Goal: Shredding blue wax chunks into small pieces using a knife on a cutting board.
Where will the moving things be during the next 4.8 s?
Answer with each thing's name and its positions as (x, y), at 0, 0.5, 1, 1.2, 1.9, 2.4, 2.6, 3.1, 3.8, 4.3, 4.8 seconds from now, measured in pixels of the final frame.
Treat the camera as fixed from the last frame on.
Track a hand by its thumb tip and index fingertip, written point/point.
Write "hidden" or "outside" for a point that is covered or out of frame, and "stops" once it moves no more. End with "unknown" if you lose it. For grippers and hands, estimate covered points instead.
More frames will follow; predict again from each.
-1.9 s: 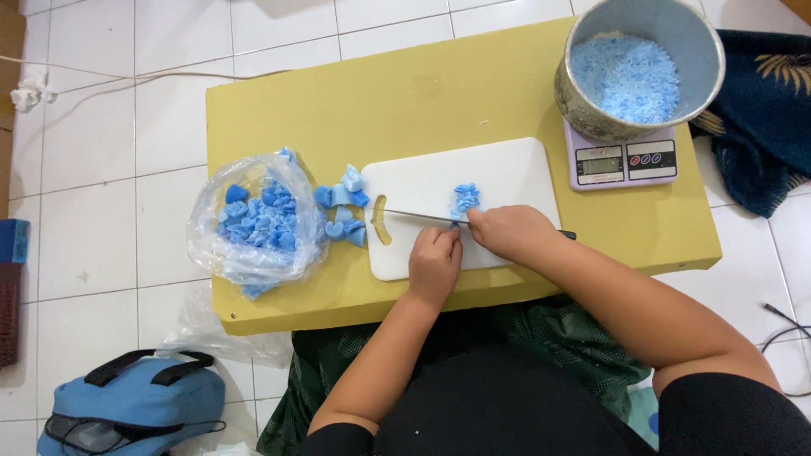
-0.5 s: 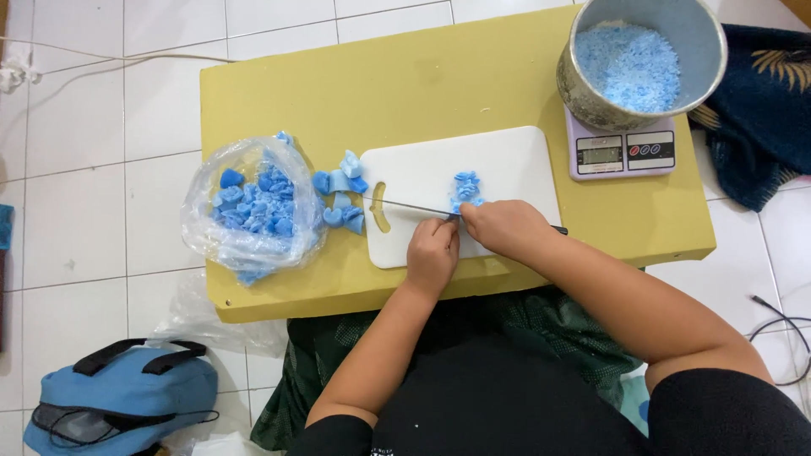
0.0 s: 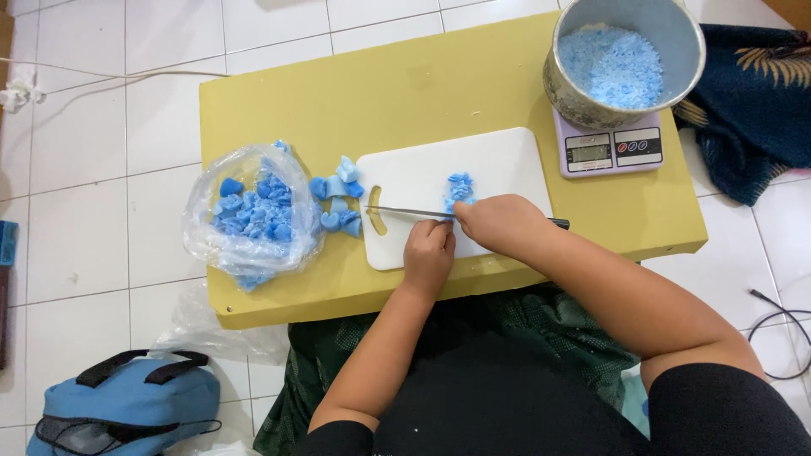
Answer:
right hand: (474, 217)/(469, 211) (469, 218)/(467, 214) (464, 222)/(464, 217) (467, 218)/(467, 215) (461, 223)/(462, 218) (461, 225)/(466, 223) (463, 226)/(468, 224) (457, 224)/(463, 223) (457, 224)/(464, 224) (458, 229)/(466, 230) (459, 221)/(470, 225)

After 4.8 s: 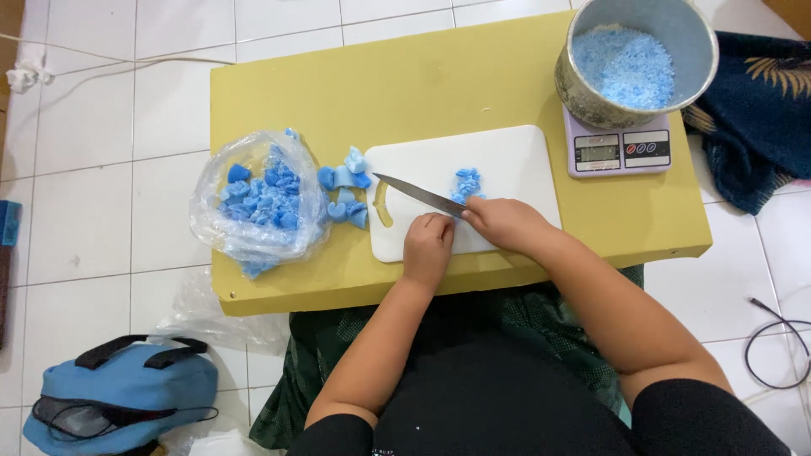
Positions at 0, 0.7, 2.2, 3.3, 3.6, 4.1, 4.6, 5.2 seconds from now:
kitchen knife with black handle: (460, 210) (492, 188) (473, 209) (465, 214) (457, 211) (459, 209) (455, 212) (461, 208)
blue wax chunk: (355, 209) (355, 209) (439, 216) (458, 210) stops
left hand: (451, 223)/(451, 224) (472, 202)/(463, 183) (442, 220)/(440, 216) (458, 221)/(456, 214) (457, 221)/(457, 216) (457, 221)/(457, 219) (453, 221)/(454, 224) (452, 221)/(451, 215)
right hand: (468, 214)/(478, 219) (502, 202)/(505, 196) (483, 217)/(489, 216) (481, 220)/(485, 221) (470, 219)/(471, 214) (473, 218)/(477, 217) (472, 223)/(478, 225) (470, 219)/(480, 223)

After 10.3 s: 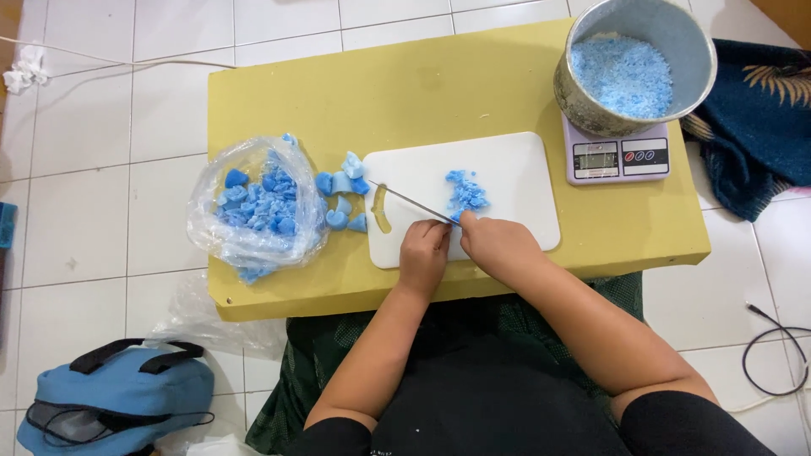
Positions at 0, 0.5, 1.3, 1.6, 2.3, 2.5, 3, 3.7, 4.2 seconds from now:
kitchen knife with black handle: (456, 223) (453, 219) (450, 221) (478, 203) (472, 221) (465, 224) (459, 221) (471, 224) (463, 223)
right hand: (465, 236)/(474, 234) (461, 229)/(470, 227) (456, 233)/(464, 228) (485, 217)/(492, 214) (481, 236)/(487, 231) (477, 240)/(481, 238) (469, 234)/(474, 234) (478, 236)/(488, 240) (471, 234)/(480, 237)

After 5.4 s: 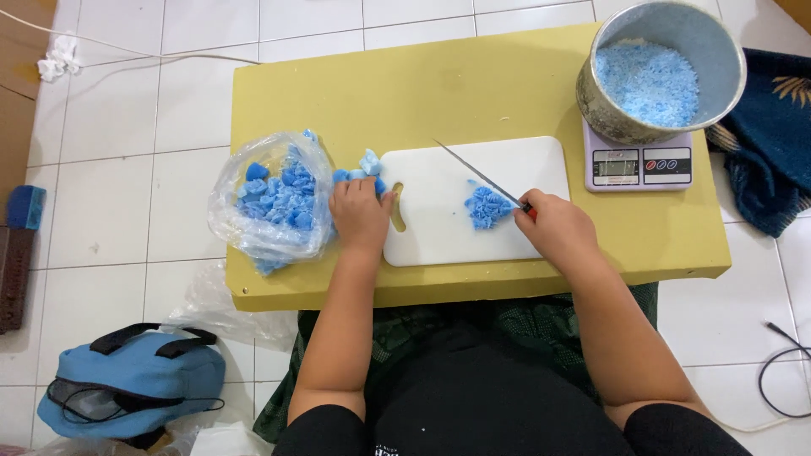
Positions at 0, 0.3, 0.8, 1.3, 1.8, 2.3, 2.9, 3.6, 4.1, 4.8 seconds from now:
kitchen knife with black handle: (513, 200) (491, 240) (500, 231) (495, 225) (479, 217) (489, 224) (484, 220) (480, 219) (468, 219) (473, 223)
blue wax chunk: (379, 186) (382, 180) (459, 221) (466, 222) stops
left hand: (391, 196)/(374, 183) (381, 188)/(378, 183) (460, 232)/(460, 225) (465, 233)/(468, 223) stops
right hand: (518, 215)/(523, 207) (500, 254)/(503, 250) (506, 244)/(513, 241) (512, 247)/(512, 238) (492, 231)/(496, 229) (503, 241)/(508, 238) (494, 232)/(501, 231) (490, 228)/(498, 230) (479, 229)/(485, 228) (486, 235)/(492, 233)

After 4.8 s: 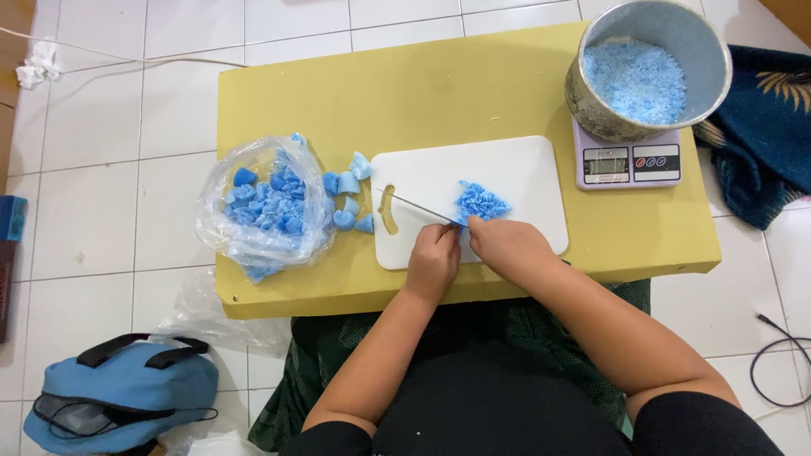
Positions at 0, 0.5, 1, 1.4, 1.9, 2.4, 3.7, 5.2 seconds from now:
right hand: (475, 238)/(481, 235) (481, 238)/(489, 236) (480, 240)/(490, 241) (470, 239)/(475, 234) (476, 244)/(484, 239) (465, 237)/(469, 232) (462, 242)/(466, 240) (462, 239)/(471, 235)

